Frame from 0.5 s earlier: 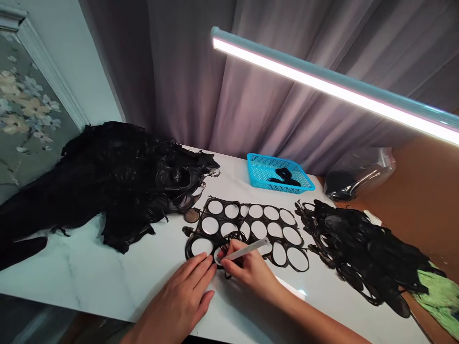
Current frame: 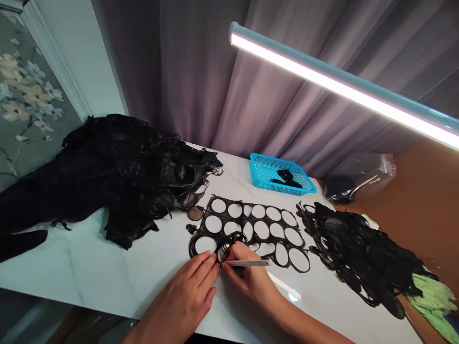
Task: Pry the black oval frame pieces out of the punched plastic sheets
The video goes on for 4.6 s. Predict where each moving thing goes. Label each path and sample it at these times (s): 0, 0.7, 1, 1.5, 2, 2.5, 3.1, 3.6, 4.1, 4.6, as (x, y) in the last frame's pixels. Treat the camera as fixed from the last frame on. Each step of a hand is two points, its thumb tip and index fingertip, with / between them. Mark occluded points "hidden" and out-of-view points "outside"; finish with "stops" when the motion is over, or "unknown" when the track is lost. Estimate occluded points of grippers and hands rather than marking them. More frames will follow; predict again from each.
white pry tool: (246, 264) (278, 216) (258, 209) (278, 214) (251, 228) (246, 253) (255, 203) (250, 210) stops
bunch of black oval frames: (235, 241) (272, 204) (250, 223) (256, 229) (246, 217) (241, 223) (245, 202) (240, 207) stops
left hand: (211, 283)/(224, 264) (209, 281)/(224, 269) (215, 261)/(228, 261) (220, 253)/(230, 241) (217, 251)/(230, 240) (214, 255)/(229, 241) (227, 246)/(235, 229) stops
right hand: (227, 262)/(232, 270) (259, 216)/(262, 225) (247, 211)/(252, 217) (269, 220)/(272, 222) (233, 234)/(238, 239) (233, 241)/(232, 245) (240, 209)/(245, 213) (236, 215)/(240, 219) stops

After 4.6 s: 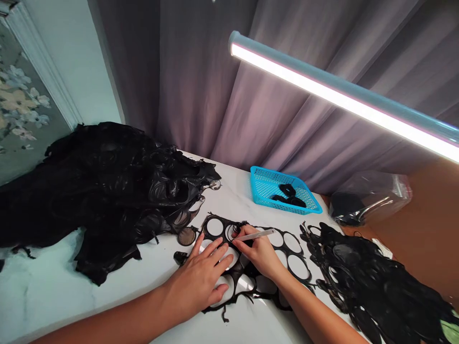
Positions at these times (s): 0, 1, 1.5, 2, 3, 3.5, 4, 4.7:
white pry tool: (255, 235) (280, 224) (276, 219) (250, 239) (299, 209) (233, 227) (233, 232) (232, 231)
bunch of black oval frames: (237, 230) (267, 213) (256, 220) (245, 221) (272, 201) (222, 220) stops
left hand: (223, 281)/(234, 261) (221, 282)/(233, 261) (225, 238)/(232, 237) (223, 230)/(227, 235) (209, 250)/(217, 237) (206, 257)/(213, 246) stops
right hand: (235, 240)/(239, 245) (259, 217)/(262, 227) (253, 219)/(258, 225) (240, 232)/(243, 238) (275, 193)/(278, 198) (215, 234)/(220, 237) stops

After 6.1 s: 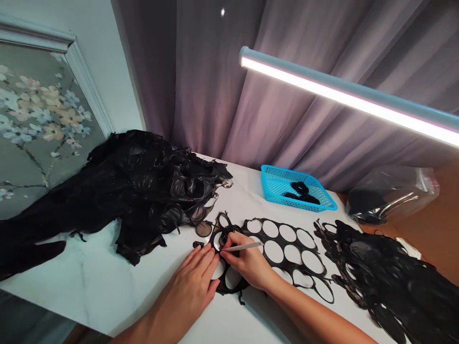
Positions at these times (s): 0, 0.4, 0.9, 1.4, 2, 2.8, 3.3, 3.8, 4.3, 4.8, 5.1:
white pry tool: (242, 247) (238, 268) (256, 229) (237, 278) (297, 219) (349, 228) (346, 230) (334, 280) (367, 271) (332, 249) (350, 248)
black sheet with open oval holes: (262, 258) (261, 256) (261, 258) (259, 262) (253, 261) (310, 233) stops
bunch of black oval frames: (229, 234) (226, 236) (234, 236) (221, 257) (286, 207) (310, 227) (305, 228) (293, 226) (287, 217) (307, 237) (316, 235)
left hand: (214, 275)/(222, 257) (211, 275)/(221, 258) (205, 296)/(216, 279) (204, 308)/(213, 288) (202, 302)/(213, 290) (313, 225)/(307, 214) (299, 218)/(302, 217) (301, 220)/(299, 219) (289, 198)/(303, 199) (318, 227)/(329, 225) (327, 223)/(340, 221)
right hand: (225, 252)/(230, 254) (230, 244)/(234, 251) (231, 240)/(241, 241) (217, 283)/(220, 287) (266, 216)/(275, 227) (330, 230)/(330, 235) (329, 232)/(328, 232) (311, 262)/(318, 266) (338, 230)/(321, 233) (321, 233)/(309, 234) (336, 234)/(314, 231)

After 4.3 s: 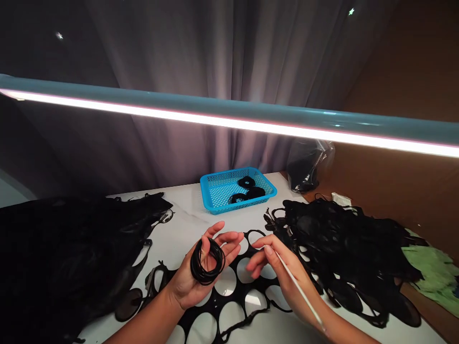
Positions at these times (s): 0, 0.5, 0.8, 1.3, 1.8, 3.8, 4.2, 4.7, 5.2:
white pry tool: (299, 289) (259, 280) (270, 275) (272, 229) (237, 198) (238, 255) (253, 326) (228, 256) (228, 255)
black sheet with open oval holes: (215, 296) (215, 296) (215, 296) (222, 281) (221, 277) hidden hidden hidden hidden
bunch of black oval frames: (207, 262) (228, 278) (230, 273) (246, 235) (237, 196) stops
black sheet with filled ovals: hidden hidden hidden hidden hidden hidden (211, 314) (221, 303) (225, 310)
left hand: (206, 233)/(223, 225) (232, 265)/(252, 247) (233, 262)/(253, 243) (212, 273)/(218, 242) (209, 297)/(214, 280) unknown
right hand: (265, 246)/(254, 254) (239, 269)/(240, 266) (247, 270)/(240, 263) (239, 230)/(256, 222) (234, 193)/(240, 191) (216, 240)/(219, 243) (228, 316)/(228, 278) (222, 251)/(223, 249) (221, 246)/(218, 247)

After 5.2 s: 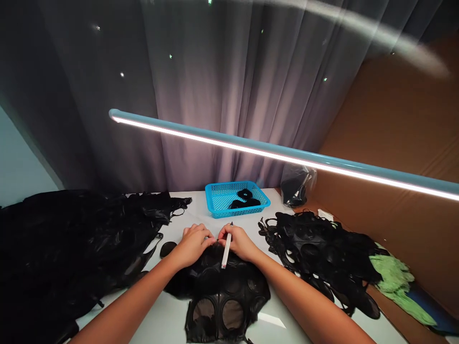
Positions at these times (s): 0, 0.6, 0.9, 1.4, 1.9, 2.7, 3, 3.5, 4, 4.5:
white pry tool: (227, 249) (230, 245) (283, 237) (270, 257) (276, 252) (264, 268) (240, 210) (246, 209) (273, 278) (285, 274)
black sheet with filled ovals: (221, 291) (220, 282) (220, 282) (220, 282) (220, 282) (220, 282) (220, 282) (214, 282) (198, 269) (206, 306)
single thin black oval frame: hidden (217, 237) (210, 230) (237, 246) (242, 247) (237, 241) (232, 201) hidden hidden hidden
black oval film piece: (219, 246) (221, 240) (275, 230) hidden hidden hidden hidden hidden hidden hidden
left hand: (215, 238)/(213, 243) (218, 229)/(220, 237) (208, 224)/(210, 228) (232, 233)/(236, 245) (235, 239)/(239, 239) (228, 239)/(235, 230) (196, 239)/(200, 235) (197, 244)/(193, 244) (190, 207)/(189, 212) (167, 242)/(168, 244)
right hand: (221, 242)/(219, 241) (224, 229)/(225, 233) (277, 224)/(278, 226) (244, 247)/(259, 253) (250, 243)/(266, 249) (248, 244)/(260, 250) (235, 202)/(242, 203) (237, 204)/(245, 208) (247, 283)/(255, 280) (267, 278)/(279, 268)

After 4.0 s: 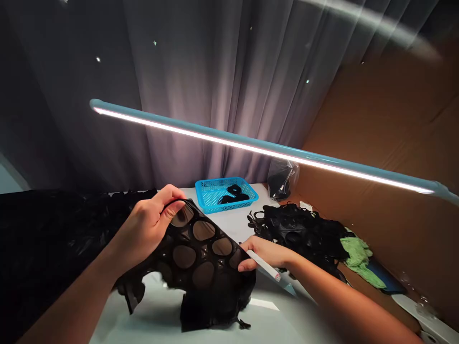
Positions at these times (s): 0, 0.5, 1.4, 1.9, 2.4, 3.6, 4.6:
white pry tool: (263, 265) (273, 261) (265, 218) (301, 248) (270, 260) (264, 231) (255, 246)
black sheet with filled ovals: (194, 263) (201, 297) (196, 263) (183, 262) stops
left hand: (185, 203)/(183, 208) (160, 240)/(160, 242) (172, 254)/(188, 242) (234, 295)/(248, 276) (236, 303)/(249, 277) (237, 287)/(245, 264) (234, 277)/(242, 255)
right hand: (240, 272)/(246, 269) (257, 266)/(268, 256) (249, 214)/(249, 221) (280, 234)/(268, 241) (252, 268)/(256, 273) (252, 234)/(254, 240) (242, 250)/(245, 256)

